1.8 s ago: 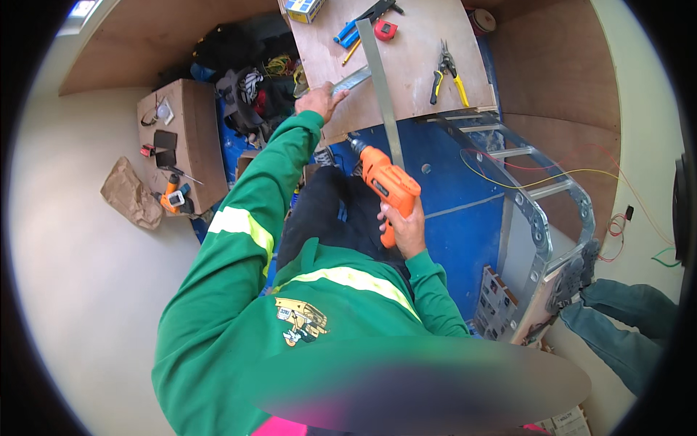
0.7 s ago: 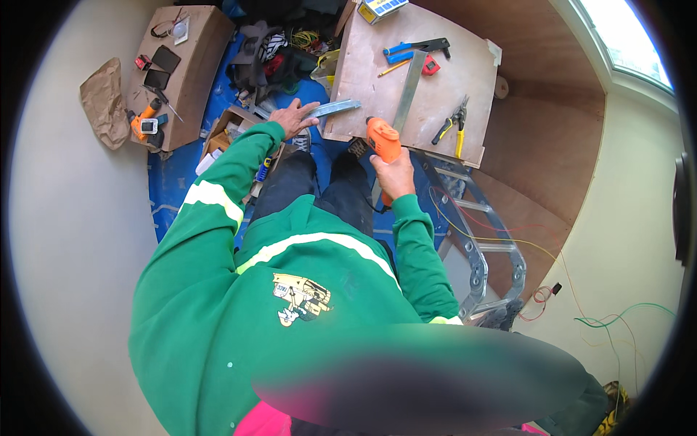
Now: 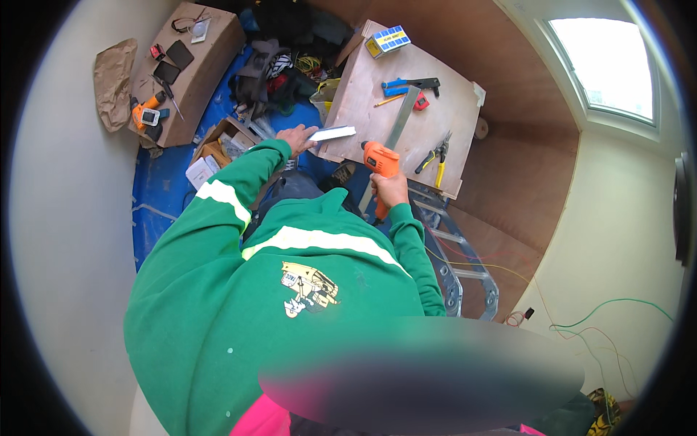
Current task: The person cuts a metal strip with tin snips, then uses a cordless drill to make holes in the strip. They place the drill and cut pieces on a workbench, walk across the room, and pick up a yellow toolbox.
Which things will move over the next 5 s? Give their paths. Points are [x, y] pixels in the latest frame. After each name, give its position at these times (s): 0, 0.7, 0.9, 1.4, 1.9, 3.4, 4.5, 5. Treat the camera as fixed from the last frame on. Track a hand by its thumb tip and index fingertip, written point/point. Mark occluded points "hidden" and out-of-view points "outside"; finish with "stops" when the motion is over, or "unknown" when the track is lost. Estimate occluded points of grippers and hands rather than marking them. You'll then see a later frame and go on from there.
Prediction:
orange corded drill: [382, 162] [374, 153] [372, 150] [375, 150] [374, 150] [378, 164] stops
short silver metal strip: [305, 137] [306, 131] [305, 123] [306, 129] [295, 133] [302, 142] stops
left hand: [315, 144]/[315, 129] [313, 125]/[306, 137] [308, 113]/[308, 128] [312, 114]/[312, 134] [306, 116]/[304, 136] [304, 146]/[304, 142] stops
right hand: [372, 176]/[378, 175] [366, 172]/[378, 165] [364, 168]/[377, 162] [370, 170]/[380, 164] [371, 167]/[380, 161] [372, 183]/[379, 175] [372, 187]/[381, 181] [372, 187]/[381, 181]

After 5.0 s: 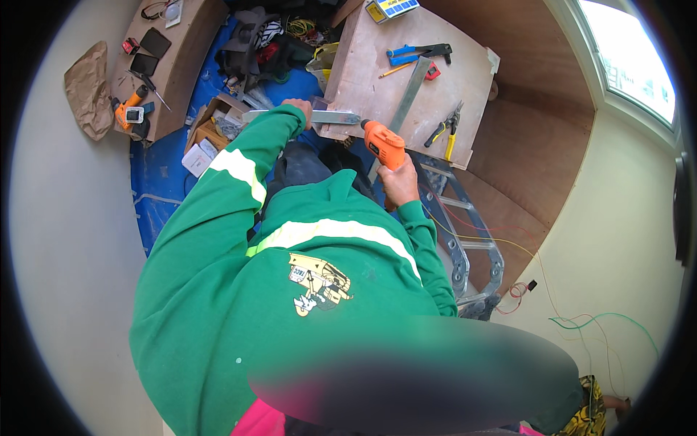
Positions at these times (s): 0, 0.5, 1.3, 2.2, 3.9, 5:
right hand: [380, 169]/[389, 160] [381, 165]/[391, 155] [395, 154]/[398, 142] [389, 159]/[396, 158] [394, 156]/[395, 142] [395, 157]/[398, 142]

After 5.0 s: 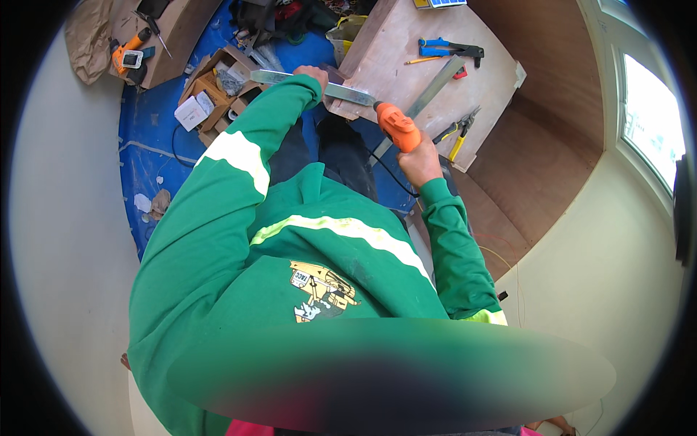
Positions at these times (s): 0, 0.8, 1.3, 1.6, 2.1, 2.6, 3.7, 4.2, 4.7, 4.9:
left hand: [314, 92]/[315, 86] [315, 93]/[315, 87] [315, 93]/[314, 87] [314, 93]/[314, 87] [315, 92]/[314, 87] [314, 90]/[316, 82] [323, 101]/[328, 83] [328, 95]/[330, 80] stops
right hand: [404, 150]/[410, 135] [404, 150]/[410, 136] [404, 153]/[410, 139] [404, 152]/[410, 138] [404, 154]/[410, 140] [406, 155]/[406, 134] [397, 147]/[404, 134] [420, 143]/[417, 126] stops

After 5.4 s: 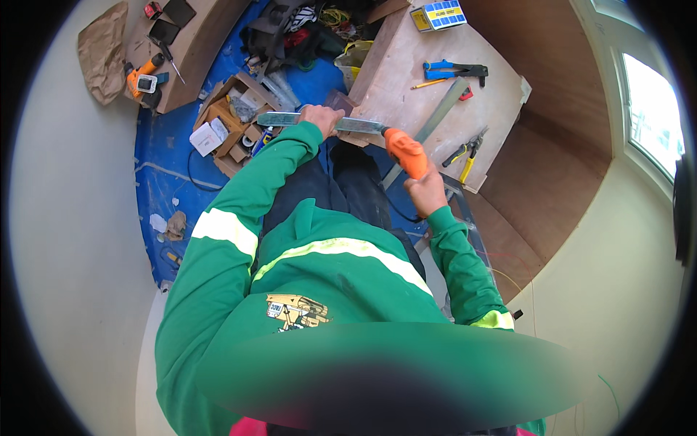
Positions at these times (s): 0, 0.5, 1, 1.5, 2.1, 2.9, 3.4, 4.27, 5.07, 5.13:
orange corded drill: [406, 153] [406, 154] [419, 147] [416, 157] [412, 158] [427, 209] [423, 228] [415, 206] [412, 202] [410, 202]
short silver metal strip: [321, 122] [325, 115] [329, 104] [326, 109] [326, 112] [345, 105] [363, 105] [320, 110] [313, 118] [313, 118]
left hand: [334, 131]/[336, 117] [334, 125]/[338, 113] [342, 122]/[352, 104] [343, 125]/[350, 107] [343, 117]/[355, 104] [349, 121]/[358, 118] [355, 115]/[374, 112] [349, 125]/[358, 103] [352, 121]/[337, 109] [353, 122]/[340, 110]
right hand: [407, 180]/[414, 158] [422, 181]/[422, 160] [424, 174]/[426, 157] [413, 186]/[412, 174] [412, 187]/[417, 169] [408, 228]/[414, 220] [403, 247]/[409, 237] [400, 234]/[409, 218] [401, 216]/[403, 210] [400, 221]/[404, 215]

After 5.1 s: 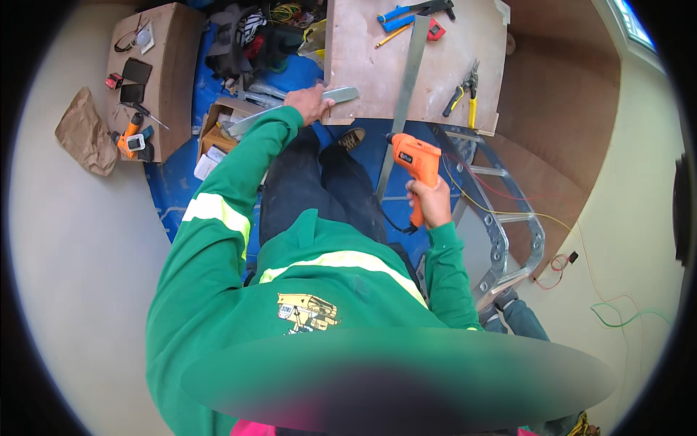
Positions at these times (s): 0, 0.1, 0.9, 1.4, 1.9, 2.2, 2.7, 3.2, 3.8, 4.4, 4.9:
orange corded drill: [418, 160] [417, 162] [405, 141] [404, 134] [393, 118] [389, 116] [393, 113] [391, 111] stops
left hand: [332, 99]/[315, 94] [333, 100]/[317, 93] [332, 98]/[315, 88] [335, 98]/[317, 92] [337, 98]/[320, 91] [339, 100]/[323, 90] [340, 96]/[329, 86] [338, 95]/[329, 87] [338, 96]/[330, 87] [339, 97]/[331, 89] [340, 99]/[328, 95]
right hand: [410, 179]/[411, 172] [412, 184]/[415, 177] [390, 171]/[394, 163] [400, 158]/[413, 138] [395, 145]/[407, 121] [393, 141]/[403, 117] [399, 143]/[405, 117] [398, 140]/[404, 113] [401, 139]/[405, 111] [400, 131]/[400, 106] [402, 134]/[401, 106]

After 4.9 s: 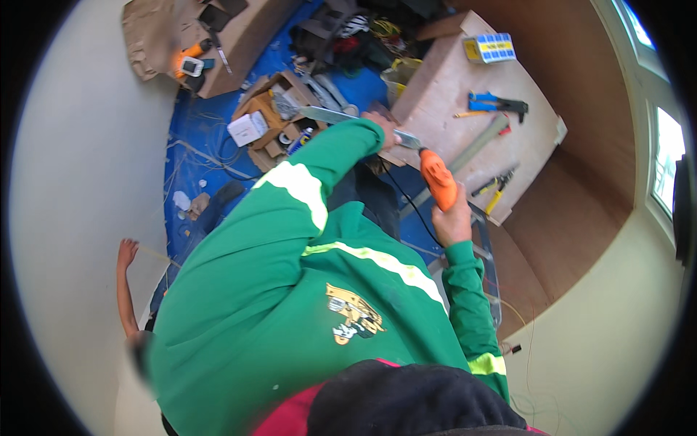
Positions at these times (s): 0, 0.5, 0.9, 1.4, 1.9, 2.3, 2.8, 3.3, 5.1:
orange corded drill: [438, 179] [438, 180] [437, 179] [435, 179] [433, 181] [431, 184] [431, 184] [431, 184] [454, 183]

